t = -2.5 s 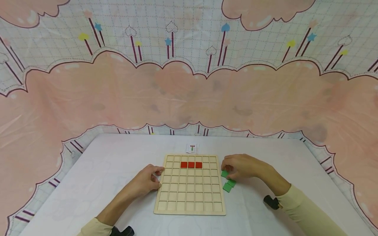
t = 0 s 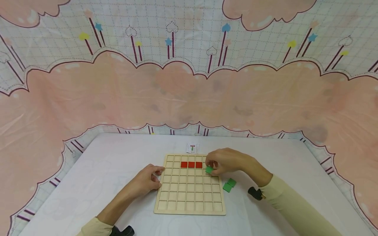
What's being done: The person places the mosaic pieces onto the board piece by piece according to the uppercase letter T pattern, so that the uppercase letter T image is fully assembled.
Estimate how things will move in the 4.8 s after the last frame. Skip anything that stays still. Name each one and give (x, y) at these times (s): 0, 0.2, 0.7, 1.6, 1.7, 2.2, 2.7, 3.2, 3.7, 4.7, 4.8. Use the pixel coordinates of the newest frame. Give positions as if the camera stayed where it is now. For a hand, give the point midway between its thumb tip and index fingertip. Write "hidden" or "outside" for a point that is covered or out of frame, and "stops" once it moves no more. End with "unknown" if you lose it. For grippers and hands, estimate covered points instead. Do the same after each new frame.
green square tile: (209, 170) (207, 170) (202, 170) (195, 171) (194, 171) (192, 171) stops
right hand: (205, 171) (203, 171) (198, 171) (191, 172) (190, 172) (188, 171) (187, 171) (192, 170) (201, 172) (220, 175) (222, 176)

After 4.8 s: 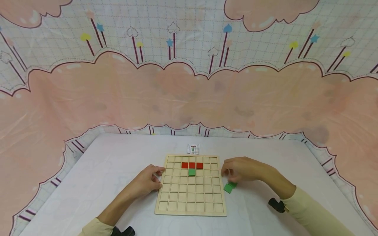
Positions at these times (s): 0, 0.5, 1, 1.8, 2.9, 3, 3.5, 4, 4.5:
green square tile: (233, 184) (233, 184) (233, 182) (232, 181) (232, 180) (232, 179) (231, 178) (228, 177) (222, 175)
right hand: (222, 177) (228, 182) (230, 181) (229, 181) (228, 180) (228, 180) (227, 180) (225, 178) (218, 176)

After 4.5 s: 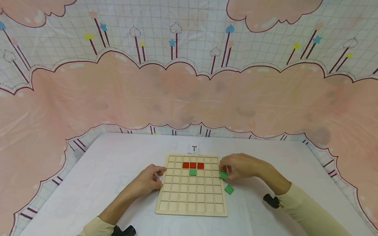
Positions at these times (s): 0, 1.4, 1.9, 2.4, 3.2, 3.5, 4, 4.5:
green square tile: (223, 175) (209, 175) (204, 176) (200, 177) (194, 179) stops
right hand: (219, 176) (204, 176) (200, 177) (195, 178) (191, 180) (190, 180) (190, 179) (197, 178)

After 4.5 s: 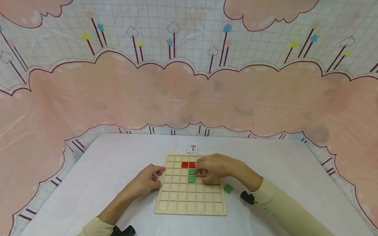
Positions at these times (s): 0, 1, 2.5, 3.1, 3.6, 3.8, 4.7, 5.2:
right hand: (196, 178) (210, 179) (224, 188) stops

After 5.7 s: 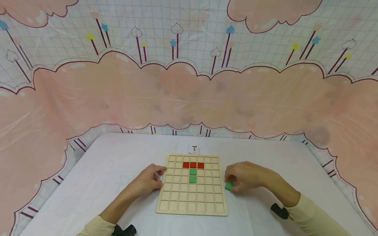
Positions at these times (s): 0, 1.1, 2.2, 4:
green square tile: (229, 186) (216, 181) (202, 183) (193, 187)
right hand: (226, 186) (212, 182) (200, 183) (189, 188)

